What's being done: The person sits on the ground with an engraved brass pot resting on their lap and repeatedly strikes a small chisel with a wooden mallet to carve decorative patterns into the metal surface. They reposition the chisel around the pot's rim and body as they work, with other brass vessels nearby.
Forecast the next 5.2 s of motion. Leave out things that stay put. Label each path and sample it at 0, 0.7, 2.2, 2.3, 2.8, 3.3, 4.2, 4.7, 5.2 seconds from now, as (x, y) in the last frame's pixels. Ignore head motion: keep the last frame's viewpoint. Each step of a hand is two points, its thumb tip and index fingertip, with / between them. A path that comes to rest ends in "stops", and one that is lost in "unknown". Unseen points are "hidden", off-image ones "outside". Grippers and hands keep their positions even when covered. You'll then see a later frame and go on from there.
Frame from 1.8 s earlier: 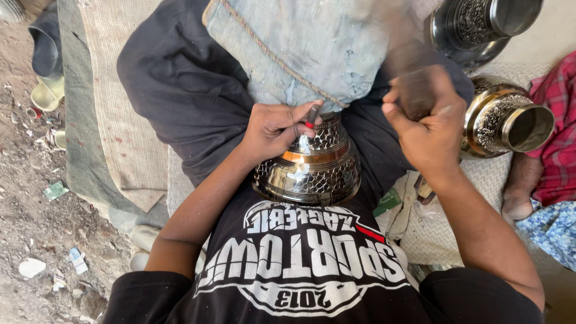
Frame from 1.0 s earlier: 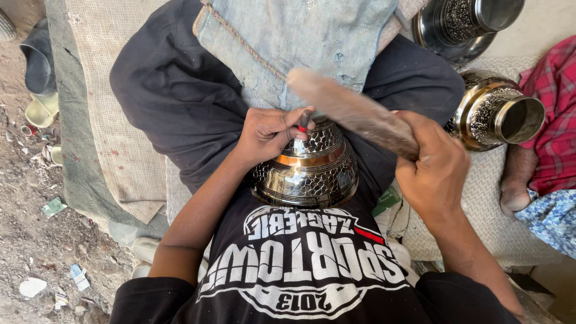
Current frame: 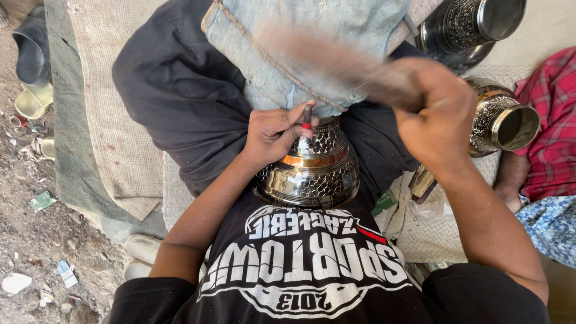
wooden mallet stick: (347, 68) (341, 101) (360, 83) (366, 63) (356, 99) (370, 68) (354, 81) (358, 83) (348, 99)
left hand: (309, 129)/(313, 106) (306, 128)/(311, 104) (322, 133)/(319, 102) (322, 132)/(319, 104) (315, 127)/(319, 108) (311, 125)/(318, 105) (318, 133)/(318, 112) (315, 130)/(318, 111) (313, 126)/(318, 109)
right hand: (386, 100)/(387, 78) (398, 126)/(388, 103) (416, 94)/(403, 67) (416, 98)/(406, 75) (421, 112)/(404, 86) (406, 111)/(390, 85) (411, 94)/(398, 68) (420, 100)/(404, 83) (418, 107)/(399, 84)

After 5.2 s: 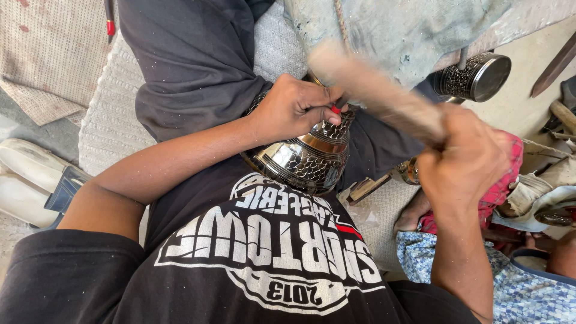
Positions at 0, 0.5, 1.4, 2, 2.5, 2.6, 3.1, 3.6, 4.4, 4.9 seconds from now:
wooden mallet stick: (383, 97) (396, 82) (391, 82) (488, 95) (378, 100) (423, 83) (378, 92) (383, 86) (407, 87) (480, 103)
left hand: (333, 107)/(351, 93) (331, 109)/(343, 100) (338, 117)/(364, 96) (327, 109)/(353, 95) (329, 110)/(346, 101) (329, 110)/(345, 103) (330, 108)/(352, 99) (331, 108)/(352, 98) (334, 119)/(345, 112) (337, 125)/(339, 114)
right hand: (439, 135)/(441, 108) (432, 131)/(433, 107) (440, 139)/(438, 112) (428, 123)/(450, 105) (422, 130)/(430, 113) (424, 129)/(434, 112) (422, 133)/(432, 111) (422, 130)/(432, 108) (444, 136)/(449, 113) (427, 131)/(449, 104)

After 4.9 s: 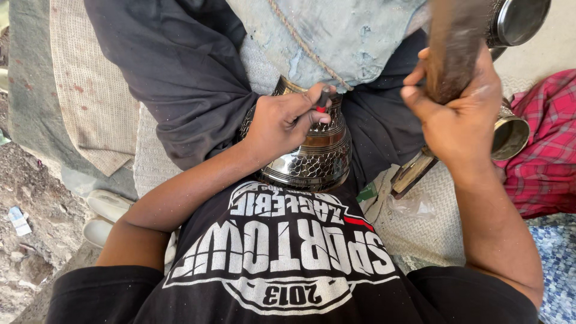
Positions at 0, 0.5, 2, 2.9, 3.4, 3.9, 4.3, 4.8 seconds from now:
wooden mallet stick: (457, 40) (355, 91) (339, 76) (458, 12) (339, 53) (399, 11) (387, 13) (331, 55)
small chisel with red band: (322, 103) (322, 109) (322, 107) (306, 99) stops
left hand: (324, 116)/(321, 103) (315, 114)/(322, 102) (315, 112)/(318, 104) (309, 111)/(315, 78) (308, 105)/(314, 86) (305, 102)/(312, 97) (305, 105)/(308, 101) (305, 104)/(310, 90)
right hand: (410, 93)/(417, 55) (418, 105)/(412, 82) (403, 102)/(404, 80) (403, 67)/(424, 32) (395, 72)/(388, 39) (392, 80)/(386, 57) (393, 77)/(384, 59) (401, 75)/(387, 51)

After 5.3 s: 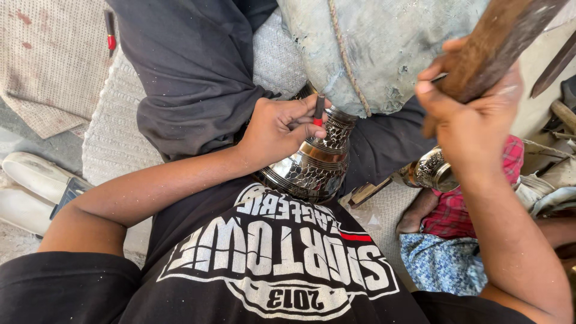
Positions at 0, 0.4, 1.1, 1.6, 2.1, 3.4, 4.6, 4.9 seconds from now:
wooden mallet stick: (495, 45) (359, 89) (361, 70) (383, 38) (355, 95) (431, 131) (422, 140) (372, 142)
small chisel with red band: (319, 115) (320, 115) (320, 111) (315, 111) (307, 108) (351, 143) stops
left hand: (319, 127)/(330, 101) (321, 124)/(330, 107) (319, 121)/(330, 101) (318, 126)/(325, 104) (308, 123)/(316, 100) (334, 156)/(368, 142) (340, 154)/(368, 133) (335, 148)/(361, 138)
right hand: (422, 90)/(439, 56) (414, 99)/(408, 73) (414, 104)/(413, 77) (402, 101)/(399, 78) (408, 114)/(403, 100) (378, 161)/(408, 155) (373, 164)/(391, 154) (370, 167)/(388, 156)

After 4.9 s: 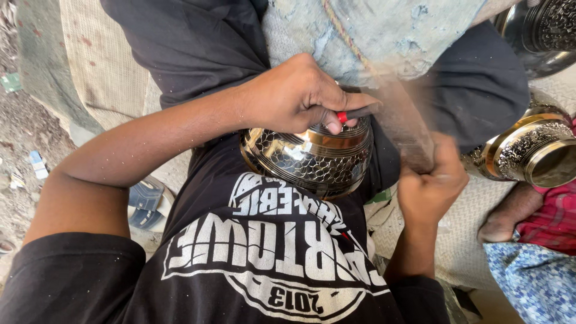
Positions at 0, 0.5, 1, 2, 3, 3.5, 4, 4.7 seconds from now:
wooden mallet stick: (402, 117) (404, 114) (411, 111) (390, 127) (405, 133) (390, 139) (388, 134) (393, 119)
left hand: (337, 127)/(366, 110) (329, 114)/(374, 103) (345, 126)/(384, 99) (334, 123)/(378, 107) (333, 125)/(377, 111) (333, 121)/(376, 109) (329, 116)/(376, 108) (348, 129)/(384, 100)
right hand: (404, 150)/(425, 134) (417, 146)/(442, 133) (409, 158)/(433, 142) (408, 166)/(430, 148) (409, 172)/(431, 160) (413, 175)/(433, 162) (408, 174)/(426, 157) (404, 149)/(429, 129)

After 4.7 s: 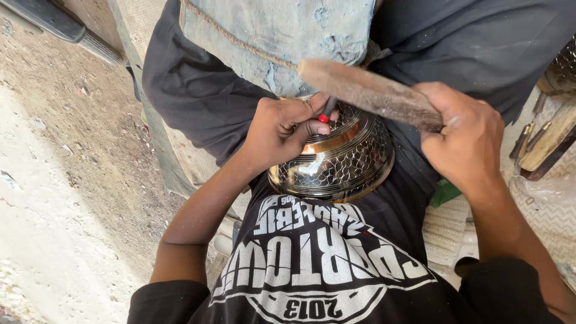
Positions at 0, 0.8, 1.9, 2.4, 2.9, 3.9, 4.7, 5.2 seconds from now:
wooden mallet stick: (376, 95) (382, 89) (371, 95) (393, 81) (417, 55) (463, 60) (385, 82) (508, 67)
small chisel with red band: (327, 112) (328, 112) (327, 114) (330, 109) (341, 106) stops
left hand: (326, 126)/(335, 88) (325, 127)/(338, 88) (318, 127)/(336, 92) (314, 125)/(337, 89) (336, 123)/(349, 93) (323, 121)/(349, 91) (324, 122)/(348, 91) (330, 122)/(346, 88)
right hand: (410, 117)/(418, 85) (414, 115)/(421, 89) (417, 120)/(427, 97) (421, 106)/(432, 86) (430, 106)/(446, 78) (412, 114)/(426, 87) (408, 115)/(422, 101) (418, 112)/(431, 106)

